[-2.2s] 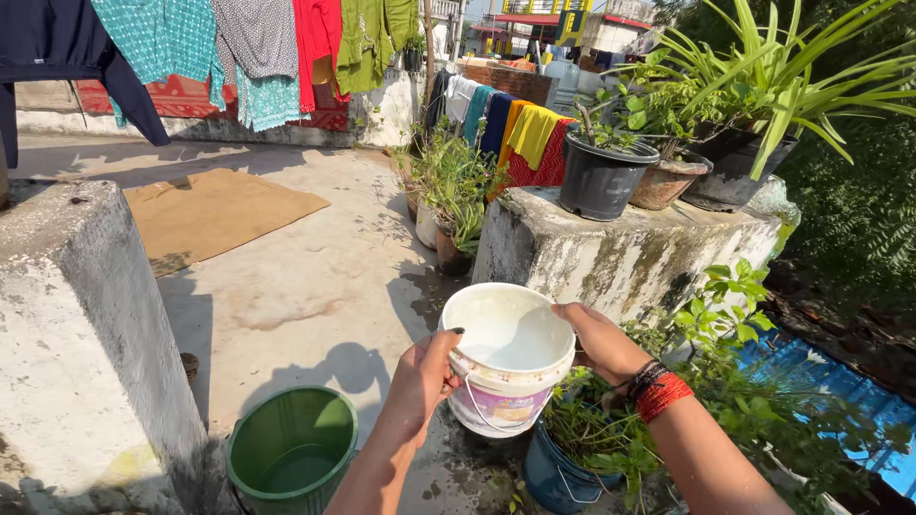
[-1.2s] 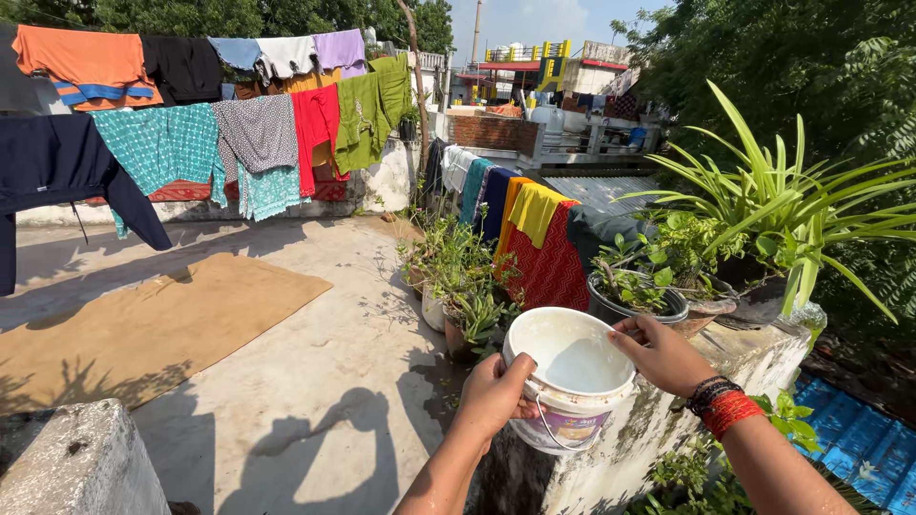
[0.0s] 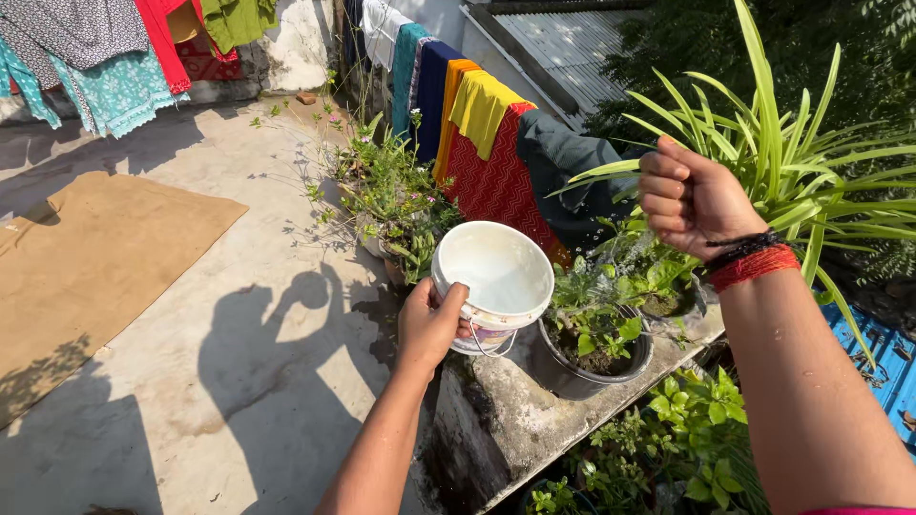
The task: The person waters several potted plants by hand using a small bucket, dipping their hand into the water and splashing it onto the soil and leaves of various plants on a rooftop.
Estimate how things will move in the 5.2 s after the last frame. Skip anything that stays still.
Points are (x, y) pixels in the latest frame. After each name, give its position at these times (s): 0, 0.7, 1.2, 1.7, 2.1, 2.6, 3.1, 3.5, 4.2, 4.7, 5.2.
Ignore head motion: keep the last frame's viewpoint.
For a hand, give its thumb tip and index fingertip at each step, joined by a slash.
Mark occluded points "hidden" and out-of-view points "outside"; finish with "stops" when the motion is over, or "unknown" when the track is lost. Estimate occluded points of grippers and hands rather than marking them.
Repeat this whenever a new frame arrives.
small white plastic bucket: (491, 286) (559, 269) (542, 239) (503, 251) (543, 252) (511, 261) (497, 268) (510, 270) (507, 280) (499, 282) (514, 281)
left hand: (467, 284)/(464, 291) (536, 251)/(528, 262) (519, 226)/(514, 238) (480, 238)/(476, 248) (520, 243)/(508, 255) (492, 250)/(484, 260) (474, 257)/(467, 266) (490, 260)/(481, 269) (487, 277)/(477, 284) (477, 276)/(468, 285) (495, 280)/(484, 286)
right hand: (621, 173)/(647, 205) (558, 298)/(562, 304) (659, 173)/(674, 200) (678, 175)/(672, 202) (539, 261)/(542, 276) (632, 156)/(647, 186) (636, 201)/(624, 209) (575, 256)/(568, 250) (648, 153)/(650, 195) (639, 211)/(630, 227) (520, 307)/(521, 298)

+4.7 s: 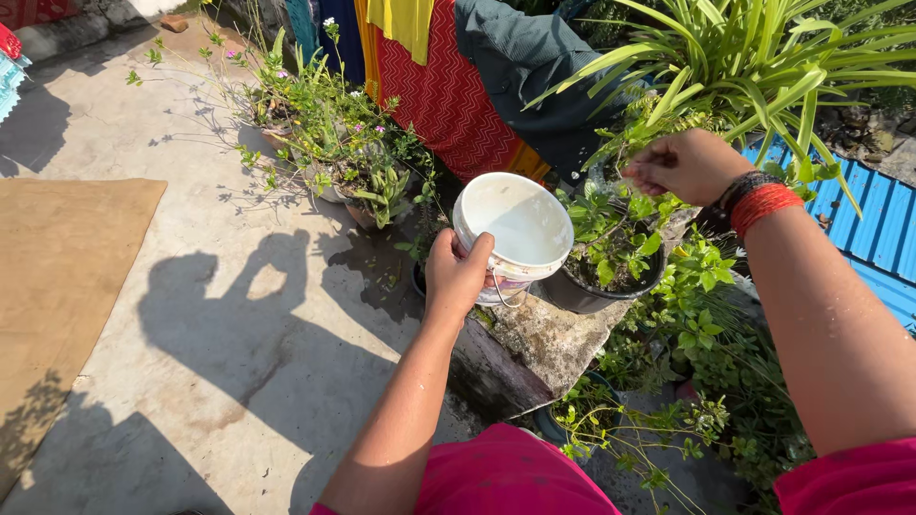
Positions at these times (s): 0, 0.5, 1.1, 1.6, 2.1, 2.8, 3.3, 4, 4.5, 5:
small white plastic bucket: (511, 237) (530, 235) (529, 238) (594, 210) (833, 243) (864, 189) (891, 163) (827, 151) (828, 152) (870, 164)
left hand: (486, 238)/(475, 249) (510, 240)/(496, 247) (505, 235)/(493, 244) (570, 198)/(559, 204) (813, 202)/(774, 215) (847, 151)/(822, 163) (879, 137)/(843, 150) (807, 130)/(779, 143) (811, 132)/(784, 143) (849, 146)/(813, 158)
right hand: (652, 119)/(642, 139) (531, 253)/(527, 241) (734, 50)/(752, 105) (703, 134)/(692, 136) (825, 216)/(825, 235) outside (805, 201)/(808, 200) (889, 112)/(876, 130) outside/(902, 109) (846, 147)/(862, 164)

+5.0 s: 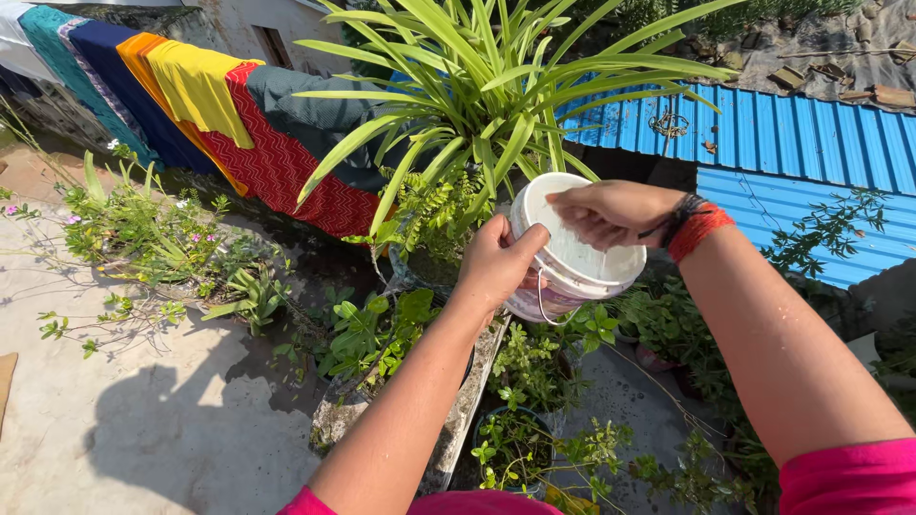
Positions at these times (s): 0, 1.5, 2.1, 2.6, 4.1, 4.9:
small white plastic bucket: (574, 245) (570, 247) (579, 255) (574, 267) (574, 290) (540, 279)
left hand: (544, 233)/(522, 249) (543, 232)/(536, 237) (550, 241)/(533, 253) (547, 251)/(529, 264) (542, 285)/(519, 294) (508, 269)/(501, 274)
right hand: (570, 206)/(594, 219) (628, 119)/(654, 154) (599, 225)/(587, 219) (636, 138)/(671, 170) (674, 192)/(694, 243) (631, 280)/(633, 312)

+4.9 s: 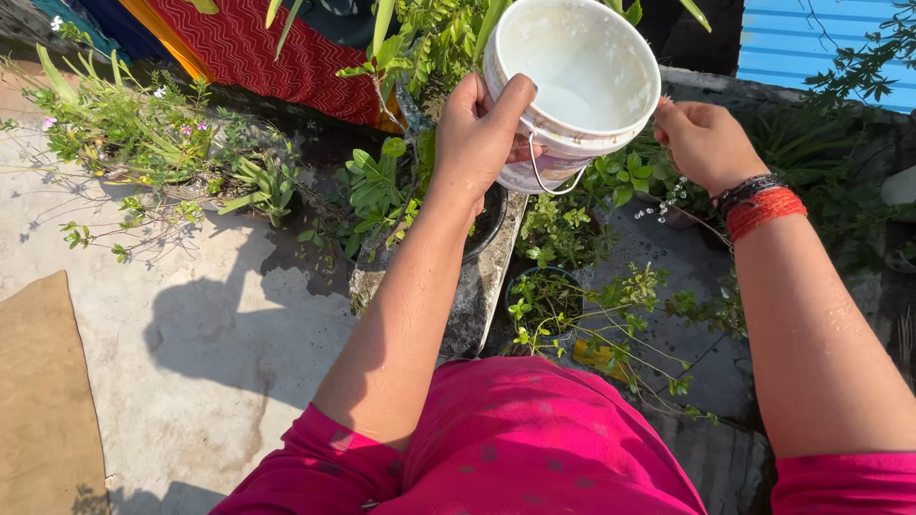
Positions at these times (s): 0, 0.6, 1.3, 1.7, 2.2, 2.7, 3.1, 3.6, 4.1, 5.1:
small white plastic bucket: (570, 93) (610, 142) (604, 120) (594, 124) (598, 118) (620, 153) (615, 145) (615, 134) (668, 138) (629, 137)
left hand: (529, 82)/(520, 97) (586, 127)/(558, 143) (571, 105)/(545, 123) (555, 111)/(541, 125) (560, 114)/(542, 129) (594, 155)/(563, 168) (588, 145)/(567, 157) (584, 131)/(568, 143) (645, 141)/(613, 154) (599, 134)/(581, 147)
right hand: (678, 93)/(678, 133) (620, 128)/(617, 127) outside outside (663, 1)/outside (580, 166)/(594, 175) outside outside (606, 177)/(617, 183) outside

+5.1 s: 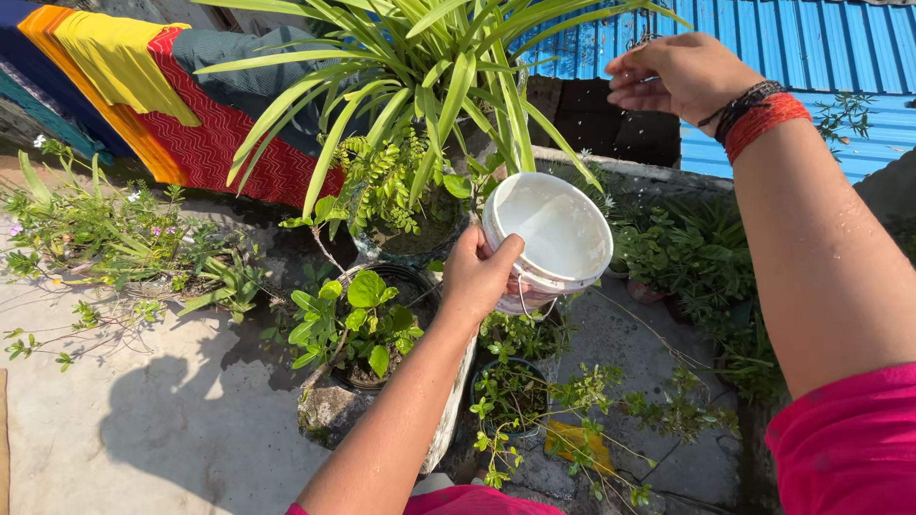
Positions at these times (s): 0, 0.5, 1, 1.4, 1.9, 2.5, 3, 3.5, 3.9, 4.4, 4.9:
small white plastic bucket: (545, 240) (540, 237) (510, 233) (507, 216) (539, 198) (500, 180) (489, 179) (527, 184) (480, 176) (488, 171) (582, 161)
left hand: (518, 239)/(505, 249) (517, 241)/(499, 249) (483, 232)/(473, 241) (479, 217)/(470, 230) (516, 201)/(498, 213) (467, 181)/(461, 194) (462, 173)/(457, 187) (510, 185)/(483, 204) (456, 174)/(446, 191) (462, 171)/(450, 189) (570, 160)/(538, 175)
right hand: (635, 57)/(620, 71) (519, 209)/(549, 212) outside (628, 13)/(610, 45) (510, 187)/(536, 193) (573, 13)/(602, 40) (570, 39)/(576, 69) (503, 200)/(505, 207) outside/(595, 2) outside (553, 159)/(559, 175)

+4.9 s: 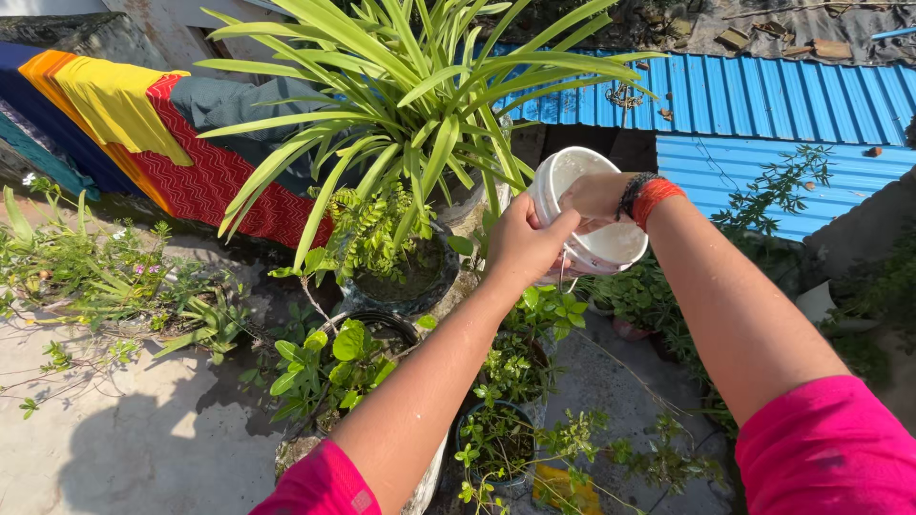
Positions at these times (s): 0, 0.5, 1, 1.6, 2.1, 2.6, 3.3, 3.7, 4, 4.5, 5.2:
small white plastic bucket: (587, 213) (554, 223) (553, 219) (585, 227) (558, 223) (568, 216) (625, 277) (570, 300) (578, 297) (652, 212) (709, 122)
left hand: (575, 213)/(543, 225) (546, 218)/(527, 228) (540, 211)/(523, 223) (572, 220)/(549, 233) (548, 227)/(530, 237) (558, 217)/(539, 227) (612, 279)/(584, 282) (561, 293)/(543, 294) (566, 287)/(552, 287) (604, 199)/(597, 213) (629, 140)/(616, 157)
right hand: (557, 206)/(563, 221) (663, 95)/(653, 96) (683, 106)/(664, 86) (618, 142)/(640, 160) (681, 90)/(678, 70) (641, 151)/(634, 166) (585, 299)/(591, 299) (669, 111)/(657, 91) (690, 124)/(684, 105) (703, 192)/(699, 200) (696, 110)/(750, 114)

